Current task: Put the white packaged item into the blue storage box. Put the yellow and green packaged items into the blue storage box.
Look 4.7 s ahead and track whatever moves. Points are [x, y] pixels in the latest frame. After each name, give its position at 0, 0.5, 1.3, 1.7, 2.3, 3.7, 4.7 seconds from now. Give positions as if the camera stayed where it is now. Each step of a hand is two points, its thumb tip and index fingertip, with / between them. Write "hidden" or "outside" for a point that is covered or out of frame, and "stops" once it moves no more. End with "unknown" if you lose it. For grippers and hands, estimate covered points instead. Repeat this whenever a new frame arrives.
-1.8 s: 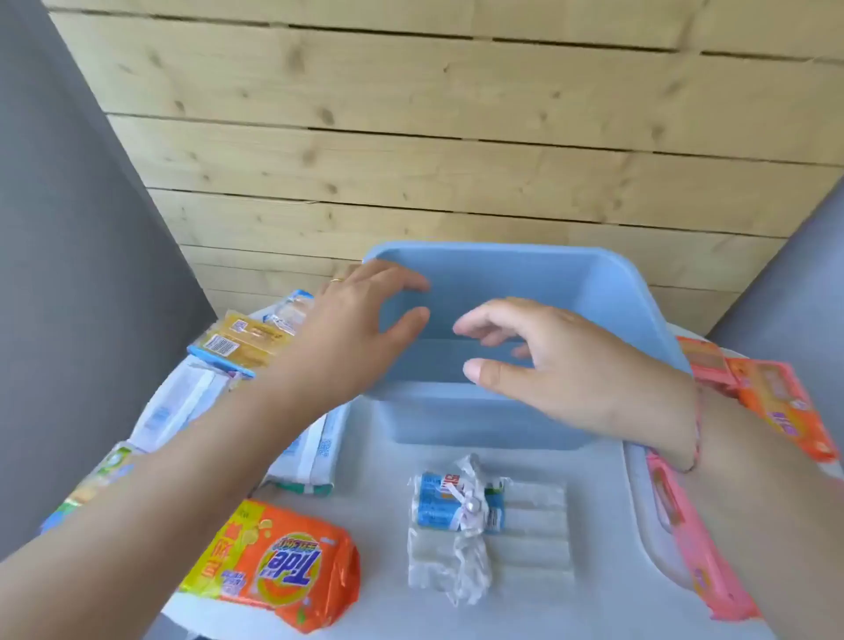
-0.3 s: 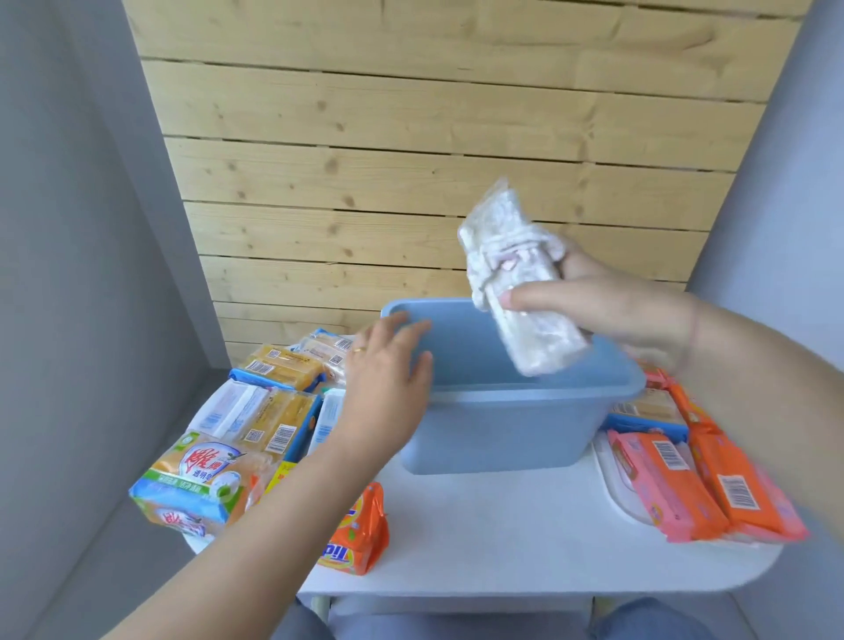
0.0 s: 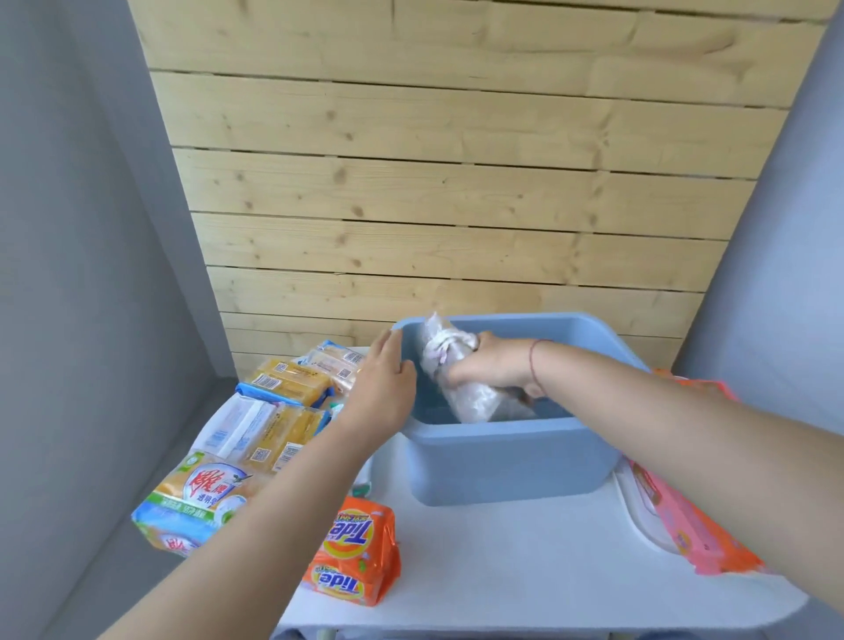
white bundle of bag rolls: [464, 376] [430, 381] [436, 401] stops
orange and yellow Tide soap pack: [348, 548] [348, 548] [348, 548] [348, 548] [337, 487] [500, 394] [500, 394]
green and blue soap multipack: [195, 501] [195, 501] [195, 501] [195, 501] [195, 501] [195, 501] [181, 517]
left hand: [403, 359]/[397, 321] [397, 363]/[392, 322] [410, 357]/[401, 331] [291, 379]/[309, 364] [273, 408]/[288, 397] [381, 386]/[384, 369] [119, 433]/[169, 463]
right hand: [439, 382]/[468, 354] [409, 417]/[420, 437] [417, 366]/[428, 359] [302, 498]/[308, 434] [311, 518]/[323, 450] [458, 328]/[489, 305] [176, 544]/[207, 451]

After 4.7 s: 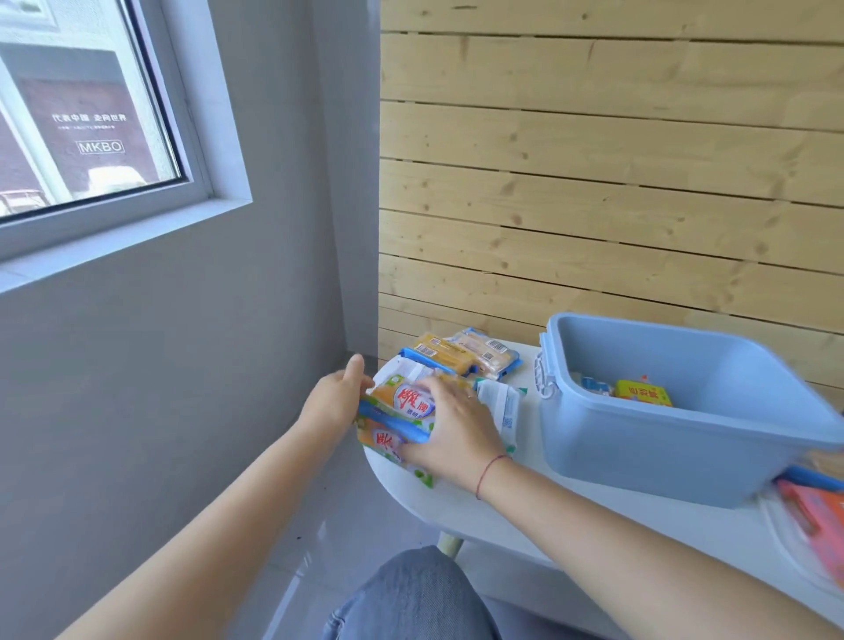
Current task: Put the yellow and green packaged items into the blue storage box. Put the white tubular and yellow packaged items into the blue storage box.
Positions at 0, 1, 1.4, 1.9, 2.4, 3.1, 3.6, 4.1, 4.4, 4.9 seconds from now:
green and blue soap multipack: [402, 420] [700, 375] [694, 402] [699, 404] stops
white and green soap packet: [498, 409] [498, 409] [498, 409] [498, 409] [490, 414] [473, 376] [624, 341] [578, 357] [574, 361] [574, 364]
left hand: [356, 357]/[378, 388] [692, 404]/[638, 409] [691, 403]/[638, 411] [539, 324]/[552, 312] [433, 394]/[442, 381] [441, 390]/[463, 391] [551, 339]/[559, 329] [557, 359]/[553, 333] [557, 359]/[553, 334] [476, 379]/[456, 357]
right hand: [393, 440]/[410, 383] [674, 373]/[719, 362] [720, 435]/[725, 442] [591, 324]/[585, 306] [466, 415]/[498, 388] [466, 400]/[489, 357] [612, 333]/[609, 336] [561, 385]/[571, 390] [562, 381]/[568, 393] [577, 350]/[589, 374]

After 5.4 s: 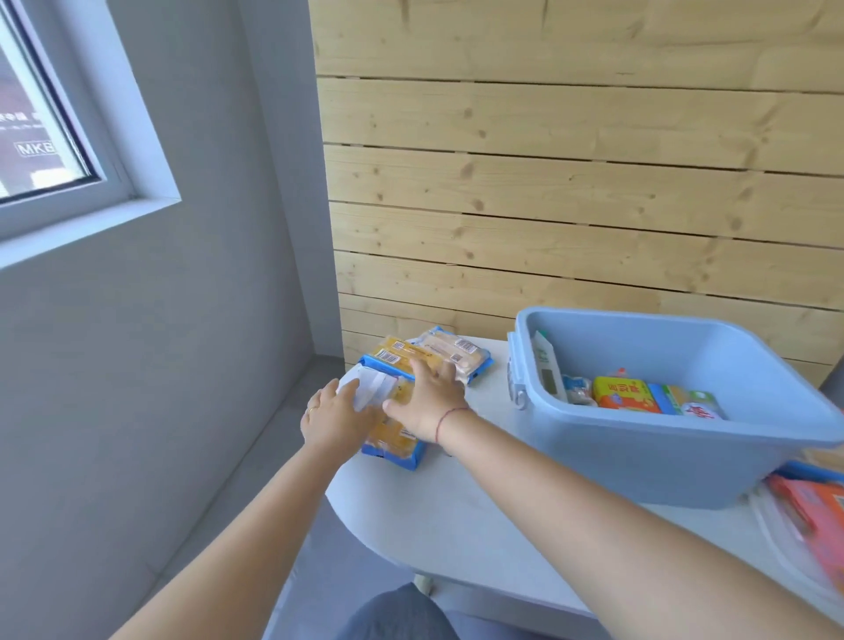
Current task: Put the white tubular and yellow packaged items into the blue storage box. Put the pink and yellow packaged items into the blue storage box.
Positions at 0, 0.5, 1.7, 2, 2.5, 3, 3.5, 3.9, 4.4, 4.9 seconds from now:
yellow soap bar with blue trim: [398, 428] [424, 436] [572, 373] [574, 372] [581, 370] stops
white and pink soap packet: [363, 391] [370, 403] [413, 423] [413, 423] [422, 409] [480, 363] [632, 371] [615, 373] [610, 370] [615, 380]
left hand: [373, 400]/[354, 377] [353, 411]/[365, 399] [546, 376]/[524, 338] [479, 391]/[454, 363] [428, 421]/[409, 428] [439, 348]/[478, 363] [546, 370]/[531, 323] [535, 373]/[531, 329] [450, 376]/[382, 334] [445, 364]/[380, 335]
right hand: [386, 397]/[409, 361] [404, 447]/[418, 384] [571, 388]/[562, 379] [577, 361]/[596, 357] [477, 382]/[475, 342] [471, 326]/[455, 340] [618, 357]/[613, 373] [595, 379]/[613, 395] [582, 347]/[597, 352] [566, 317]/[568, 300]

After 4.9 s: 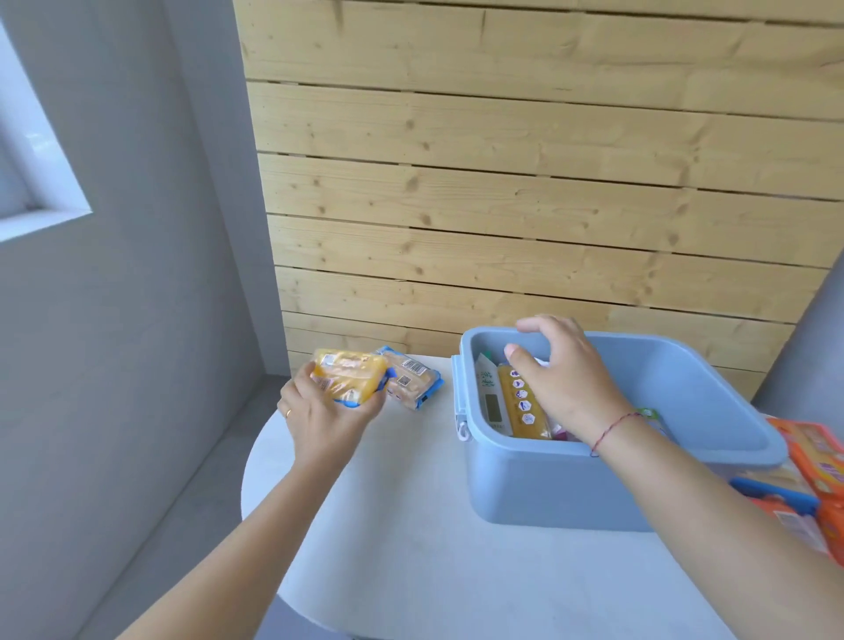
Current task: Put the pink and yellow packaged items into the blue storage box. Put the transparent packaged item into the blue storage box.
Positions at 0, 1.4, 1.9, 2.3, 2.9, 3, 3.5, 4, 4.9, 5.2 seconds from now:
yellow soap bar with blue trim: [350, 376] [586, 397] [601, 405] [588, 404] [597, 408] [597, 408] [597, 408] [609, 406] [652, 396] [652, 396]
pale soap bar in transparent wrapper: [410, 377] [410, 377] [410, 377] [416, 378] [504, 263] [611, 286] [708, 390] [690, 392] [734, 432] [745, 444]
pink and orange soap packet: [796, 572] [796, 572] [796, 572] [796, 572] [796, 572] [796, 572] [796, 572] [796, 572] [796, 572] [781, 555]
left hand: [387, 391]/[317, 360] [574, 424]/[562, 417] [374, 383]/[405, 341] [394, 378]/[418, 358] [504, 255]/[485, 263] [586, 267]/[560, 287] [628, 340]/[625, 395] [596, 363]/[586, 389] [633, 416]/[634, 406] [626, 413]/[630, 400]
right hand: [509, 340]/[512, 321] [579, 407]/[585, 385] [570, 359]/[583, 342] [569, 360]/[576, 339] [581, 331]/[559, 337] [642, 300]/[575, 317] [632, 344]/[606, 367] [624, 377]/[618, 385] [827, 427]/[832, 420] [733, 531]/[795, 497]

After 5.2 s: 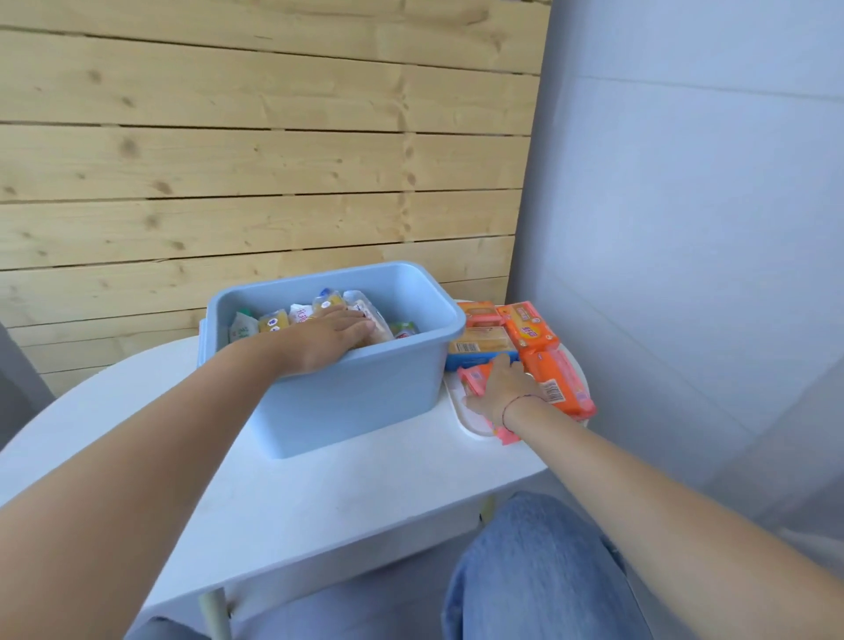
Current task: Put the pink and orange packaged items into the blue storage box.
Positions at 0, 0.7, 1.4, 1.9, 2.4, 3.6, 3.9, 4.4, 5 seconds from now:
pale soap bar in transparent wrapper: [368, 317] [345, 296] stops
pink and orange soap packet: [491, 396] [390, 302] stops
orange soap packet: [559, 380] [559, 380] [559, 380] [542, 377] [485, 246] [410, 312] [415, 308] [403, 305] [419, 307]
left hand: [362, 327]/[374, 318] [359, 328]/[369, 316] [394, 327]/[404, 319] [391, 326]/[403, 321] [386, 332]/[400, 320] [317, 360]/[314, 313] [322, 360]/[307, 314] [346, 352]/[319, 297] [354, 316]/[341, 291]
right hand: [467, 393]/[504, 356] [372, 285]/[384, 301] [482, 259]/[480, 271] [527, 389]/[564, 350] [474, 231]/[487, 229] [427, 304]/[414, 305] [425, 333]/[413, 311] [396, 343]/[403, 311] [401, 253]/[411, 254]

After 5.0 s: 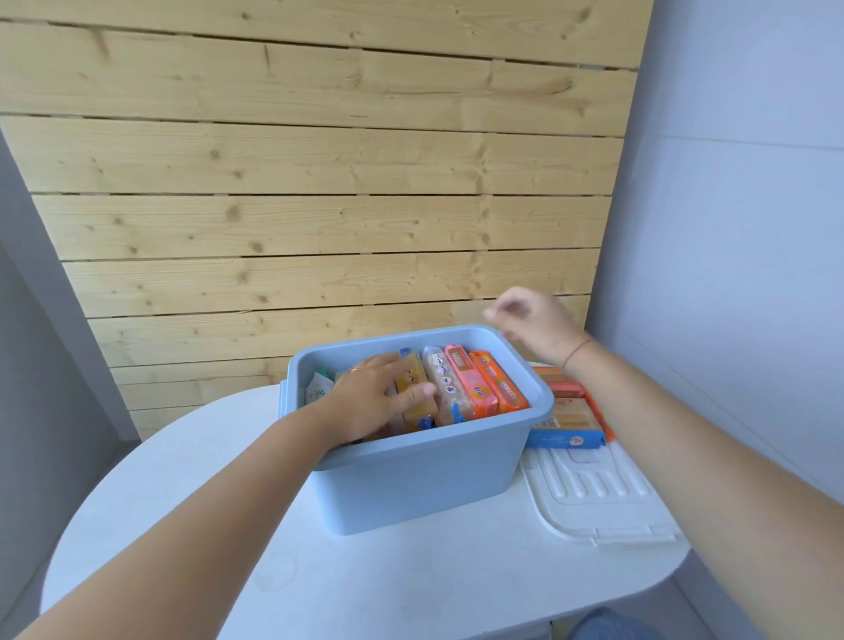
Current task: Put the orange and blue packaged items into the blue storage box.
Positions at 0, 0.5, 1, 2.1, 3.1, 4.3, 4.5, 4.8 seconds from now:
orange soap packet: [599, 416] [599, 394] [600, 324] [402, 415] [394, 430] stops
blue and yellow soap packet: [567, 424] [567, 424] [567, 424] [567, 424] [567, 424] [471, 395] stops
left hand: [431, 388]/[416, 356] [495, 389]/[501, 382] [481, 380]/[489, 380] [354, 420]/[355, 384] [427, 373]/[435, 353] [422, 426]/[416, 408] [422, 435]/[433, 409] [417, 435]/[414, 432]
right hand: [481, 321]/[492, 323] [573, 402]/[600, 384] [587, 345]/[607, 316] [412, 404]/[400, 420] [556, 370]/[542, 357] [452, 376]/[451, 396] [453, 379]/[459, 400] [449, 379]/[454, 394]

